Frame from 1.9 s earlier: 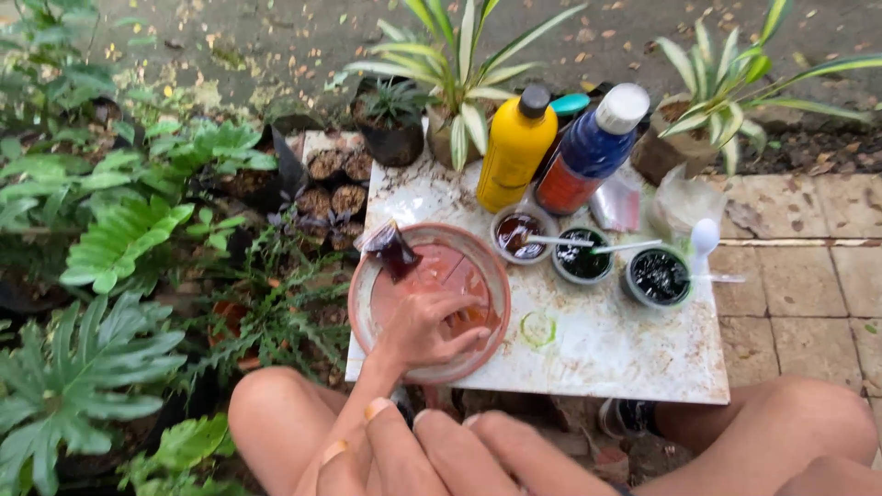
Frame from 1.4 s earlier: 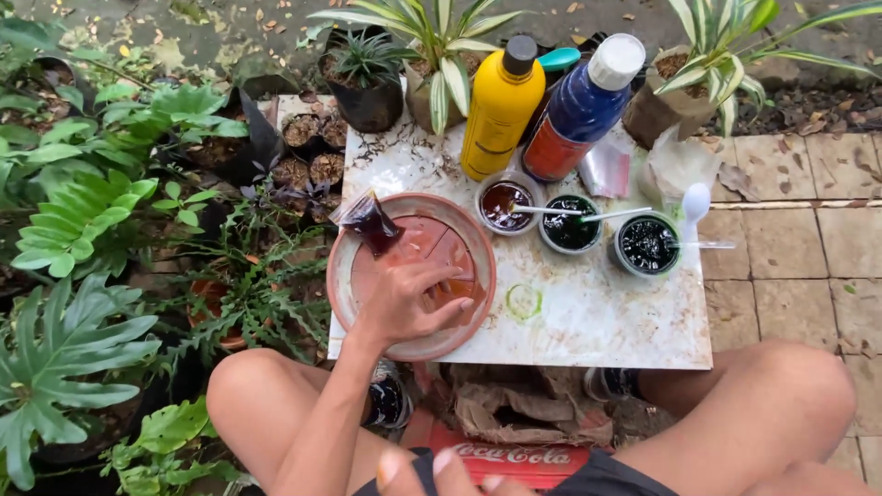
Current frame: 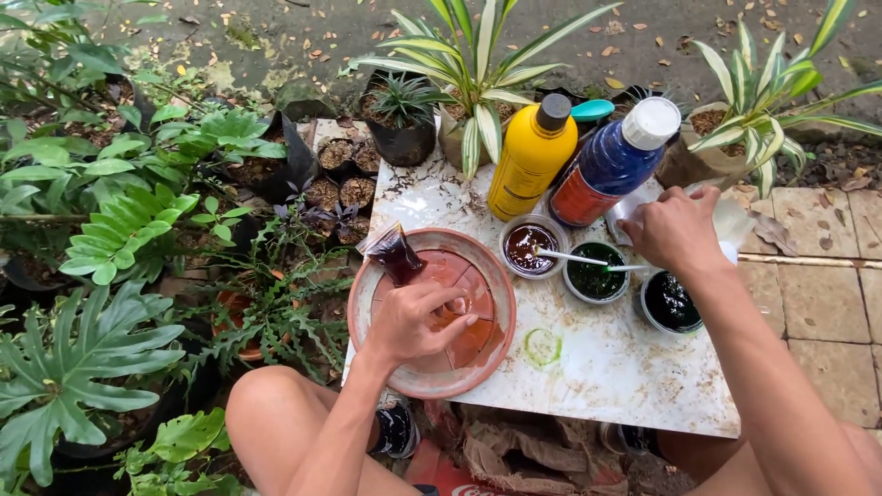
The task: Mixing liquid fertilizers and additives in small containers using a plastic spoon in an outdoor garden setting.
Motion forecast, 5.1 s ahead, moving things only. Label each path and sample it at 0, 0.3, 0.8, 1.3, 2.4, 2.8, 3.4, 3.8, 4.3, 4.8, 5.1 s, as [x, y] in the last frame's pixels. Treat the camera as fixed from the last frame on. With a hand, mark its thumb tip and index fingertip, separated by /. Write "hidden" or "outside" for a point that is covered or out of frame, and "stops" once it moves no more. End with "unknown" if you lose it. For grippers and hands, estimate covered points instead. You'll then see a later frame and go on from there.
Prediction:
small empty clear plastic zip bag: hidden hidden hidden hidden [686, 245] [561, 323] [509, 347] [517, 344] [512, 356] [516, 352] [512, 341]
left hand: [473, 317]/[466, 297] [469, 316]/[464, 298] [471, 316]/[466, 299] [467, 317]/[465, 300] [507, 336]/[503, 321] [534, 385]/[543, 379] [505, 356]/[491, 312] [519, 363]/[497, 297] stops
right hand: [619, 222]/[642, 238] [632, 222]/[638, 231] [643, 220]/[641, 203] [628, 220]/[630, 212] [703, 250]/[708, 217] [577, 333]/[578, 305] [556, 350]/[565, 332] [507, 392]/[521, 369] [508, 392]/[518, 362] [515, 387]/[520, 363] [520, 384]/[518, 365]

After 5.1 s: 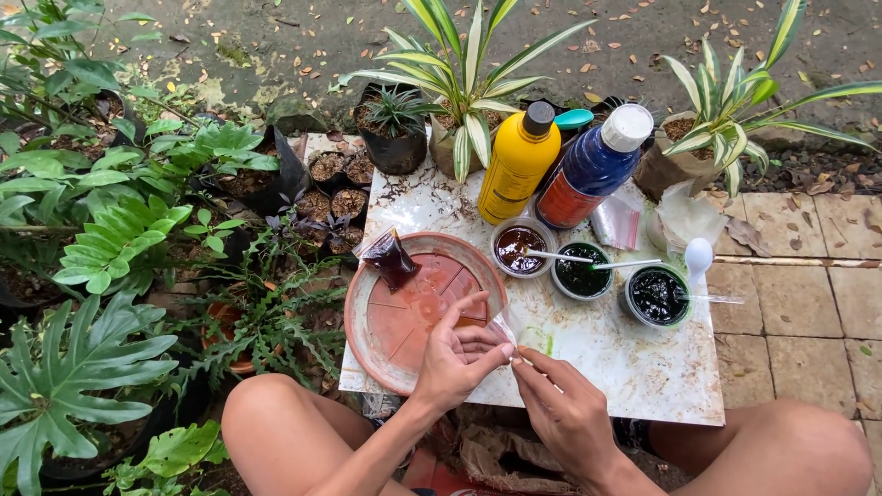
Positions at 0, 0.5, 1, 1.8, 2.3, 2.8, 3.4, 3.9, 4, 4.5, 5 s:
small empty clear plastic zip bag: [506, 335] [505, 344] [504, 346] [504, 345] [507, 344] [505, 352] [514, 364] stops
left hand: [513, 349]/[490, 294] [517, 358]/[496, 303] [520, 366]/[496, 305] [521, 367]/[498, 305] [516, 365]/[499, 300] [513, 362]/[507, 311] [522, 371]/[506, 305] [519, 374]/[507, 304] [520, 375]/[508, 304] [526, 382]/[514, 310] [522, 373]/[507, 306]

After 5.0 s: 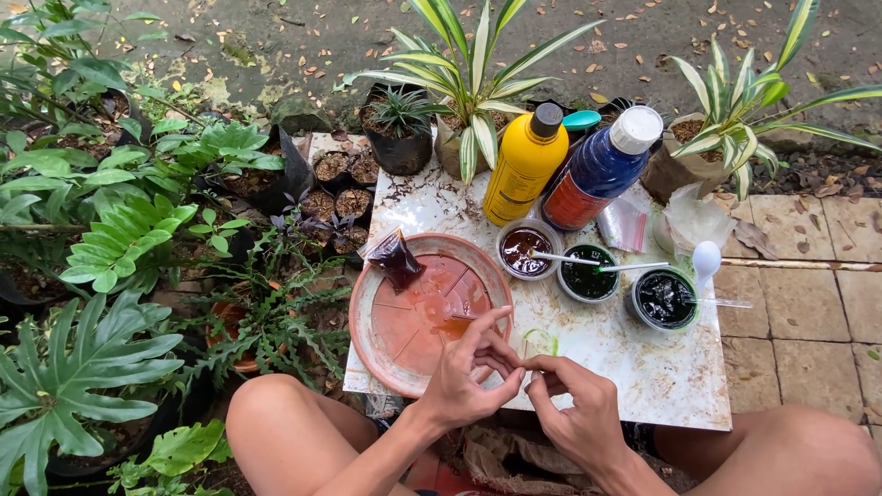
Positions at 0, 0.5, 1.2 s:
left hand: [526, 376]/[512, 309] [528, 378]/[513, 311] [518, 374]/[512, 379]
right hand: [530, 380]/[524, 364] [527, 377]/[532, 350] [523, 381]/[526, 384]

